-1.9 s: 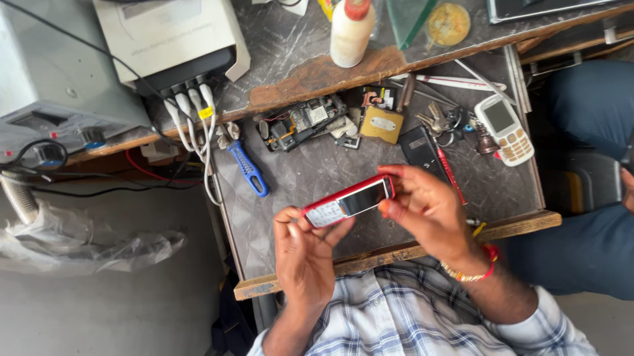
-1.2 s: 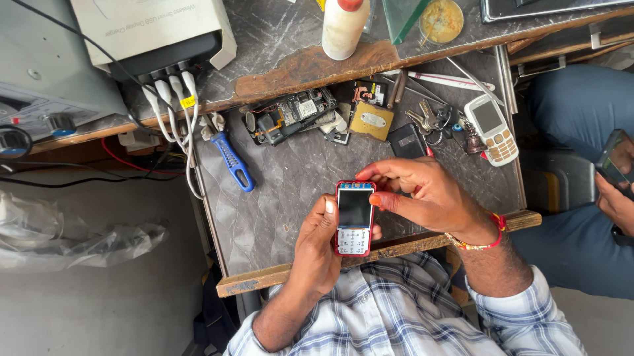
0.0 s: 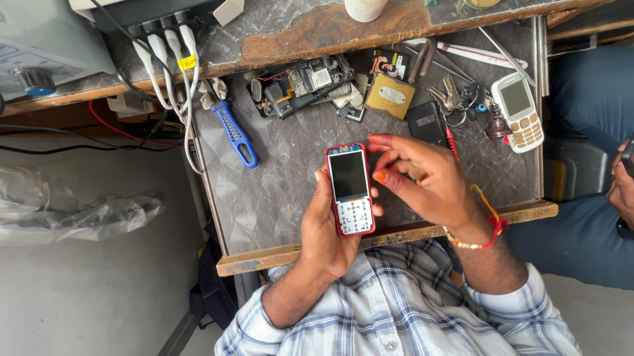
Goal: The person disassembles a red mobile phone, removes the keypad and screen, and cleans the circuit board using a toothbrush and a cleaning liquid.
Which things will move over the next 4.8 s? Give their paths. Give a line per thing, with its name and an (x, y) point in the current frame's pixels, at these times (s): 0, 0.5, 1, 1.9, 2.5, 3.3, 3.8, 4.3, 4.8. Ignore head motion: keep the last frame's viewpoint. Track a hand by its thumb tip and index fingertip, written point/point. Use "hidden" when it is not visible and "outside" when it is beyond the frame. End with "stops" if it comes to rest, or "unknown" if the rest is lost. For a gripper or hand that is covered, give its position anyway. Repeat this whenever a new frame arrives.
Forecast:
red phone housing: (351, 190) (344, 187) (360, 192) (367, 188) (369, 185) (370, 188) stops
phone circuit board with screen and white keypad contacts: (351, 190) (344, 187) (360, 192) (367, 188) (369, 185) (370, 188) stops
thin metal pry tool: (507, 56) (507, 56) (507, 56) (507, 56) (507, 56) (507, 56) (552, 133) (540, 124) (547, 104)
white keypad phone with gold keys: (518, 112) (518, 112) (518, 112) (518, 112) (518, 112) (518, 112) (520, 119) (524, 112) (524, 83)
left hand: (314, 172)/(352, 156) (310, 176)/(358, 167) (338, 182)/(341, 150) (340, 171)/(362, 145) (343, 167)/(365, 143) (346, 171)/(366, 145) (349, 173)/(368, 146) stops
right hand: (380, 174)/(374, 140) (368, 229)/(369, 217) (384, 234)/(389, 224) outside outside (583, 103)/(591, 102) (553, 164)/(582, 139) (538, 155)/(575, 132) (552, 132)/(579, 114)

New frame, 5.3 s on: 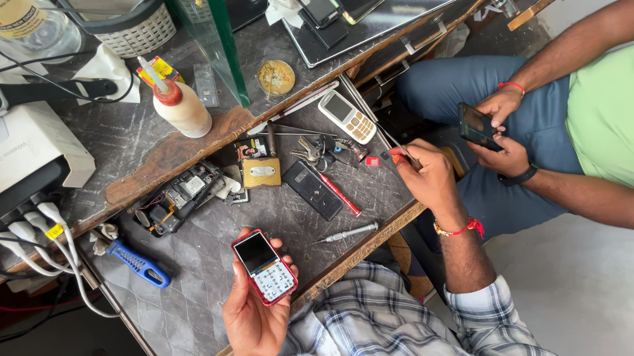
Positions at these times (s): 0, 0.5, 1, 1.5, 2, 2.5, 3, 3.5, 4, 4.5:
red phone housing: (265, 267) (269, 269) (267, 272) (266, 273) (266, 271) (258, 270) (251, 278) (252, 276) (253, 275) (258, 275)
phone circuit board with screen and white keypad contacts: (265, 267) (269, 269) (267, 272) (266, 273) (266, 271) (258, 270) (251, 278) (252, 276) (253, 275) (258, 275)
thin metal pry tool: (388, 137) (359, 169) outside (288, 308) (314, 261) (328, 261) (322, 250) (254, 248) stops
left hand: (233, 267)/(246, 231) (235, 271)/(247, 238) (236, 275)/(241, 241) (235, 276)/(239, 239) (240, 275)/(235, 237) (207, 281)/(234, 239) (197, 282)/(229, 239) (198, 280)/(230, 239) (201, 277)/(233, 236) (208, 277)/(234, 239)
right hand: (397, 158)/(393, 150) (386, 186)/(391, 191) (305, 327)/(292, 310) (343, 294)/(328, 282) (355, 259)/(344, 252) (350, 264)/(344, 270) (340, 261)/(328, 247) (294, 255)/(295, 246) (323, 256)/(322, 238) (281, 308)/(279, 262)

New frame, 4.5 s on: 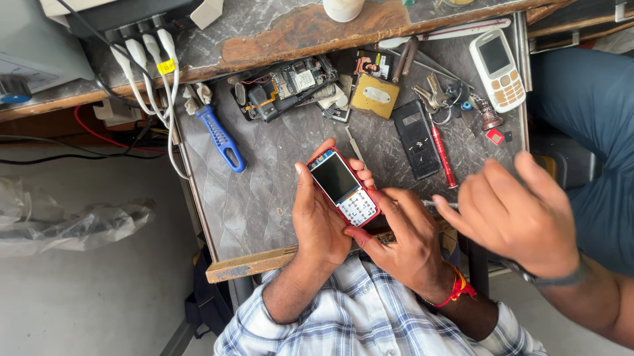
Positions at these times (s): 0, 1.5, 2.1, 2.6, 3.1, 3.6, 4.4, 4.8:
red phone housing: (343, 189) (341, 188) (340, 188) (335, 187) (334, 188) (330, 189) (307, 197) (312, 197)
phone circuit board with screen and white keypad contacts: (343, 189) (341, 188) (340, 188) (335, 187) (334, 188) (330, 189) (307, 197) (312, 197)
thin metal pry tool: (361, 159) (361, 159) (361, 159) (361, 159) (362, 158) (383, 153) (349, 158) (366, 168)
left hand: (295, 167)/(331, 142) (292, 174)/(327, 142) (288, 174)/(326, 142) (281, 175)/(316, 142) (279, 176)/(314, 143) (274, 177)/(310, 144) (249, 194)/(281, 155) (254, 187)/(290, 151)
right hand: (349, 231)/(372, 188) (380, 229)/(376, 202) (383, 225)/(377, 203) (383, 211)/(391, 202) (382, 191)/(388, 182) (389, 187)/(400, 184) (348, 180)/(368, 168) (368, 176)/(379, 168)

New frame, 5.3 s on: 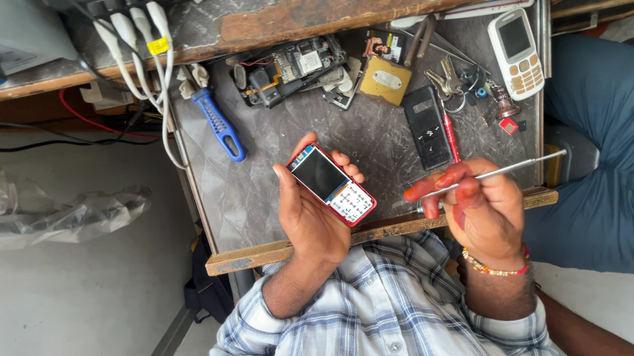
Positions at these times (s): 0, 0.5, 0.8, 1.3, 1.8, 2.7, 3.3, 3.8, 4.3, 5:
thin metal pry tool: (489, 174) (459, 198) (455, 199) (452, 185) (456, 184) (434, 163) (436, 178) (433, 178) (436, 173) (435, 170)
left hand: (273, 169)/(313, 135) (278, 166)/(316, 134) (278, 166)/(317, 134) (278, 170)/(318, 135) (280, 168)/(319, 133) (285, 166)/(327, 133) (277, 164)/(320, 132) (282, 163)/(321, 131) (287, 161)/(322, 131) (289, 164)/(317, 129)
right hand: (468, 188)/(449, 182) (420, 202)/(429, 190) (413, 201)/(423, 189) (409, 195)/(420, 184) (414, 193)/(422, 182) (405, 181)/(408, 171) (408, 192)/(410, 184) (406, 195)/(412, 184) (407, 189)/(412, 178) (409, 187)/(412, 177)

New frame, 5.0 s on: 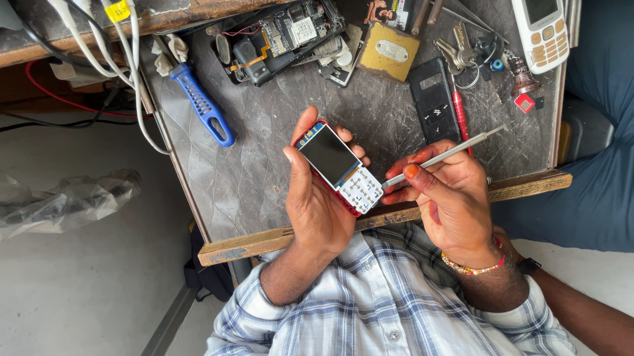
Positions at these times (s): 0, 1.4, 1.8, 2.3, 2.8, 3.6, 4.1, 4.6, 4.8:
red phone housing: (335, 169) (331, 172) (337, 169) (341, 172) (334, 170) (300, 165) (302, 160) stops
phone circuit board with screen and white keypad contacts: (340, 167) (335, 169) (344, 166) (353, 169) (355, 169) (378, 151) (379, 153) (348, 175) (341, 175)
thin metal pry tool: (444, 155) (404, 176) (390, 182) (393, 174) (395, 177) (422, 169) (424, 167) (382, 188) (409, 203)
left hand: (283, 152)/(313, 112) (281, 158)/(313, 114) (307, 159)/(321, 112) (321, 172)/(325, 119) (306, 171)/(316, 118) (246, 149)/(267, 108) (299, 160)/(260, 106) (280, 171)/(332, 110) (284, 155)/(338, 119)
right hand: (414, 172)/(418, 161) (366, 213)/(382, 170) (361, 215)/(371, 170) (371, 216)/(376, 176) (376, 214)/(383, 171) (396, 198)/(404, 167) (397, 202)/(402, 167) (367, 220)/(379, 176) (377, 217)/(382, 185)

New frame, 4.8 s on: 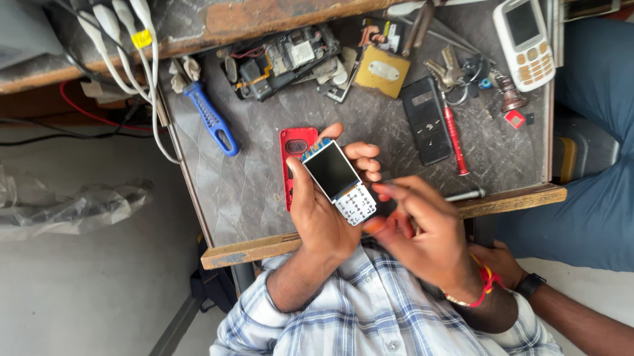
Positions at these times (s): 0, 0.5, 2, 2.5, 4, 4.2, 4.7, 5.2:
thin metal pry tool: (404, 211) (456, 260) (409, 301) stops
right hand: (373, 224)/(378, 194) (419, 260)/(430, 245) (380, 277)/(387, 272) (382, 280)/(387, 272) (377, 279)/(379, 277) (378, 276)/(378, 273) (387, 286)/(389, 278) (386, 283)/(391, 273)

